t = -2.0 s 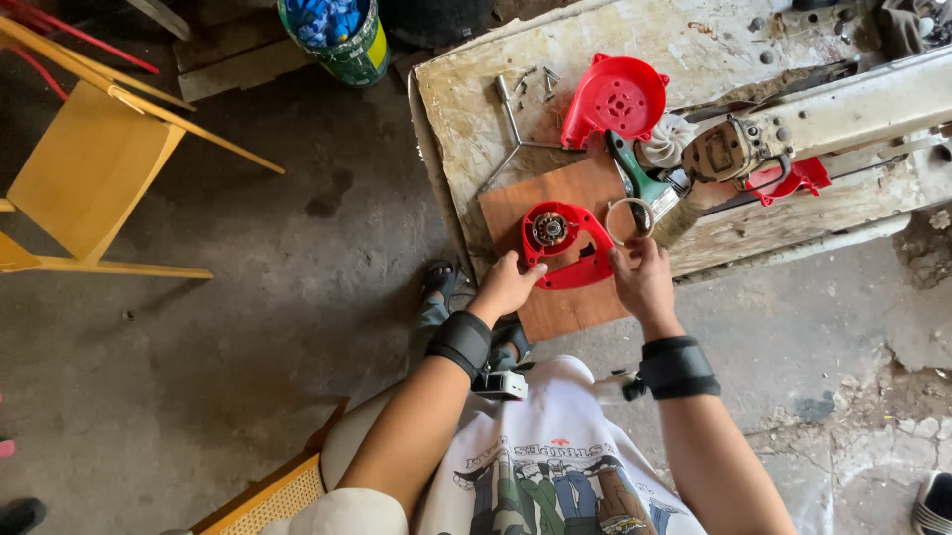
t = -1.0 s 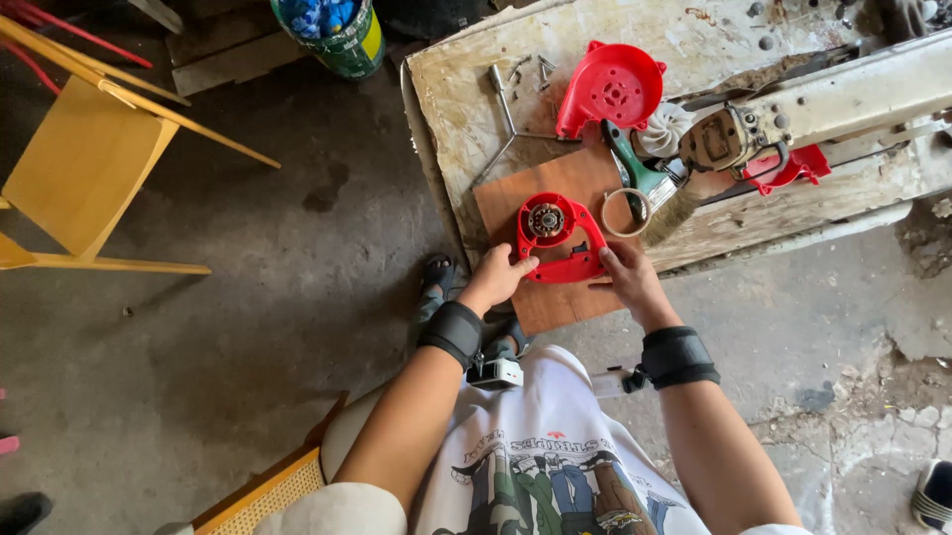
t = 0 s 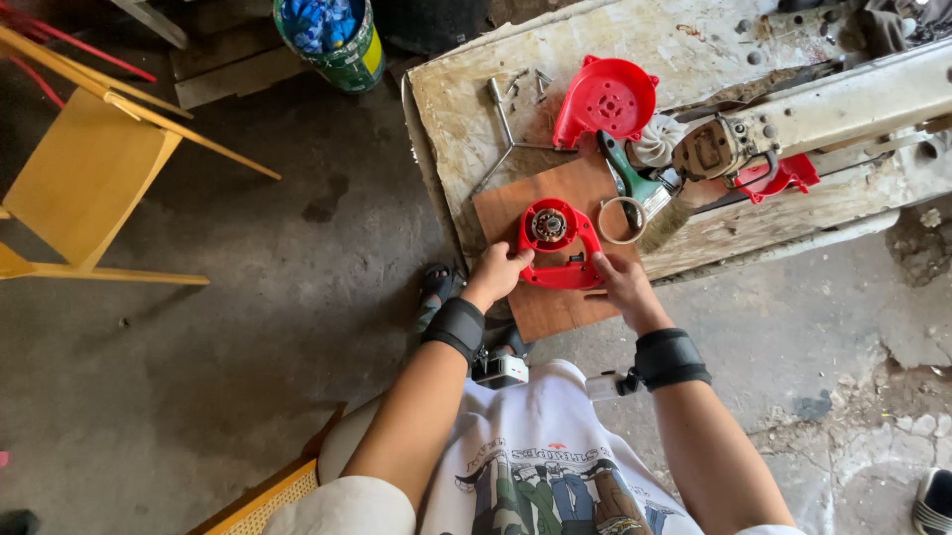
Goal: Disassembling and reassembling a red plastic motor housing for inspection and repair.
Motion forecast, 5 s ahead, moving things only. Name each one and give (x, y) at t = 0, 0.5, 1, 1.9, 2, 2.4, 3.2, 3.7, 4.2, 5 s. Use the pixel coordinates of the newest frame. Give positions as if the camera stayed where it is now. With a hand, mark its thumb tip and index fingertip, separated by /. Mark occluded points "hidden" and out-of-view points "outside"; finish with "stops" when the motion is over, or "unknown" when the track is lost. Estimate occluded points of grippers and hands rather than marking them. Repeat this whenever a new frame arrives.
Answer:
left hand: (531, 250)/(521, 259) (528, 254)/(518, 246) (525, 256)/(509, 254) (537, 255)/(521, 256) (534, 257)/(514, 255) (533, 252)/(521, 244) (527, 243)/(515, 229) (579, 274)/(593, 245) (575, 294)/(580, 255) (554, 273)/(552, 274)

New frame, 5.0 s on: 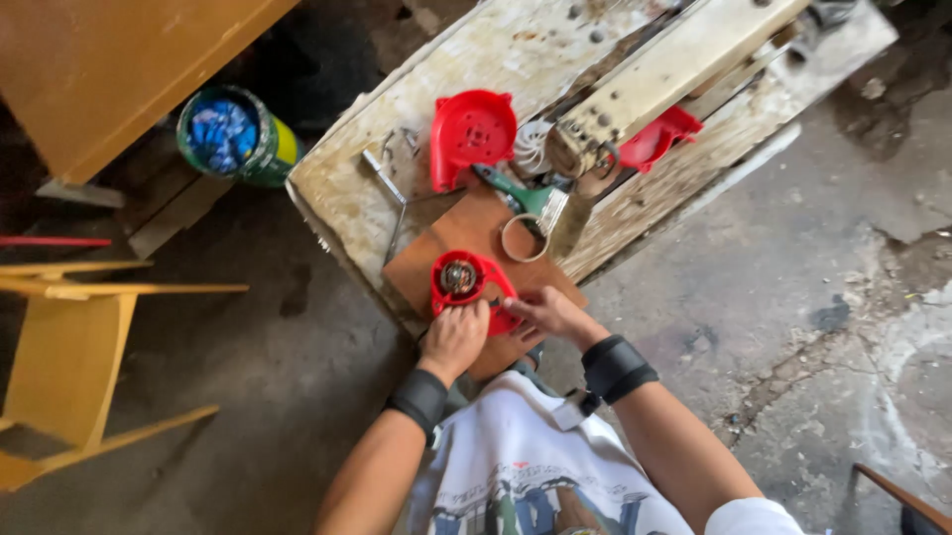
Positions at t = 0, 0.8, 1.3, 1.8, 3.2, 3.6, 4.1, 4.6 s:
red motor housing with handle and exposed rotor: (472, 290) (473, 291) (473, 279) (474, 287) (482, 290) (482, 295) (488, 295) (491, 294)
small screwdriver with red and blue handle: hidden hidden hidden hidden (540, 285) (504, 295) stops
left hand: (478, 313)/(477, 315) (477, 315)/(477, 315) (489, 319)/(482, 299) (487, 333)/(484, 306) (478, 313)/(479, 312) stops
right hand: (511, 294)/(507, 304) (595, 210)/(598, 199) (637, 229)/(636, 222) (620, 174)/(617, 174) (535, 294)/(542, 278) (494, 301)/(505, 288) (493, 306)/(500, 290) (488, 304)/(497, 289)

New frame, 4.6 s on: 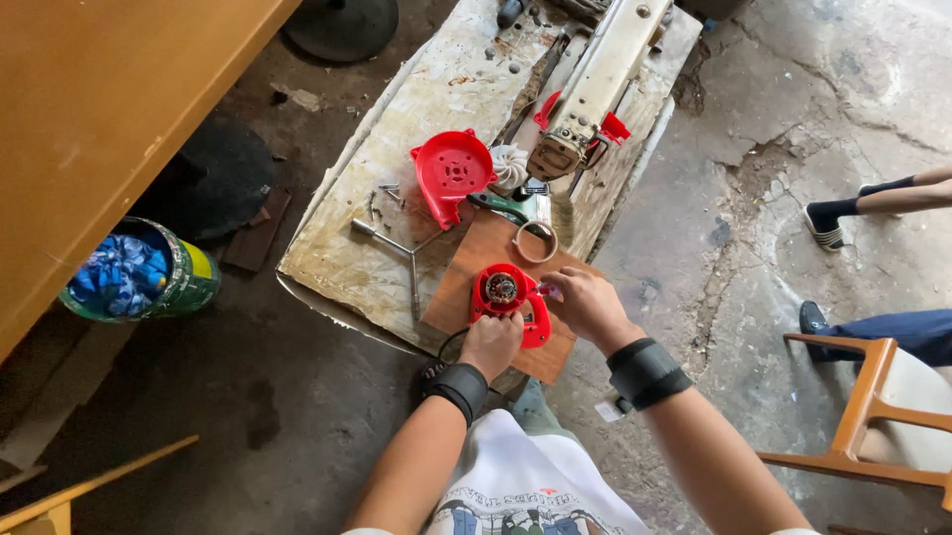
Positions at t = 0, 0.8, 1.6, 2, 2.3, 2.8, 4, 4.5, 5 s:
right hand: (544, 299)/(542, 284) (539, 294)/(556, 286) (543, 292)/(553, 284) (543, 290)/(562, 289) (538, 292)/(550, 278) (541, 282)/(558, 275) (537, 291)/(554, 274) (537, 289)/(554, 278) (539, 284)/(560, 279)

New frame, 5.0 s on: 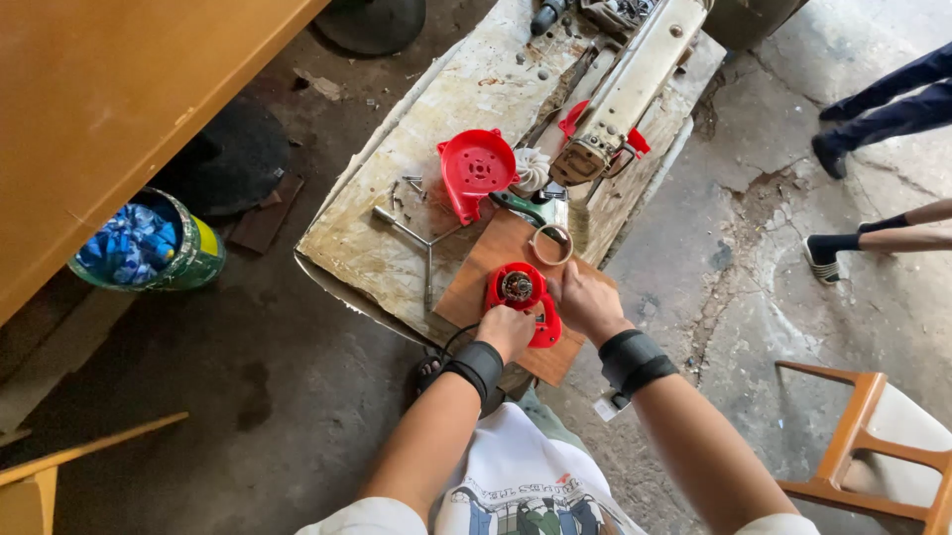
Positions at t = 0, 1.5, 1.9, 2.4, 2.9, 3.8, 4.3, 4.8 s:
right hand: (550, 282)/(569, 280) (547, 288)/(566, 290) (545, 294)/(552, 282) (547, 297)/(552, 283) (550, 292)/(559, 271) (548, 301)/(543, 283) (545, 294)/(556, 282) (545, 293)/(552, 282)

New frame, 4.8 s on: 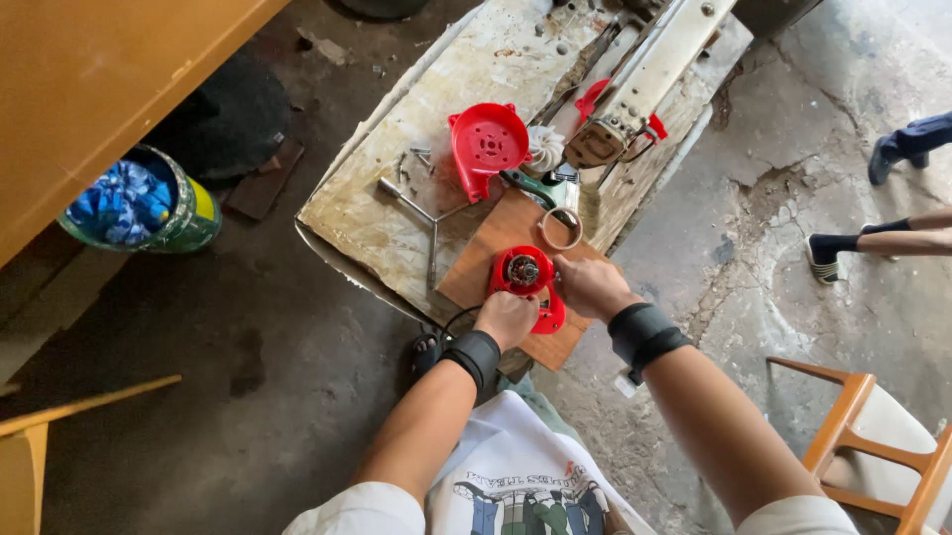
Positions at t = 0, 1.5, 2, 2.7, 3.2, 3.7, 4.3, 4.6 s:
small screwdriver with red and blue handle: (556, 276) (577, 323) (577, 320) (573, 318) (570, 313) stops
left hand: (525, 310)/(524, 310) (529, 303)/(527, 298) (529, 303)/(527, 294) (530, 302)/(527, 299) (530, 299)/(527, 295) (529, 313)/(527, 296) (554, 320)/(524, 303) (552, 318)/(528, 309)
right hand: (555, 282)/(563, 271) (572, 328)/(576, 318) (572, 327)/(576, 317) (569, 327)/(575, 318) (568, 311)/(583, 306) (568, 323)/(579, 309) (560, 312)/(579, 313) (559, 314)/(578, 311)

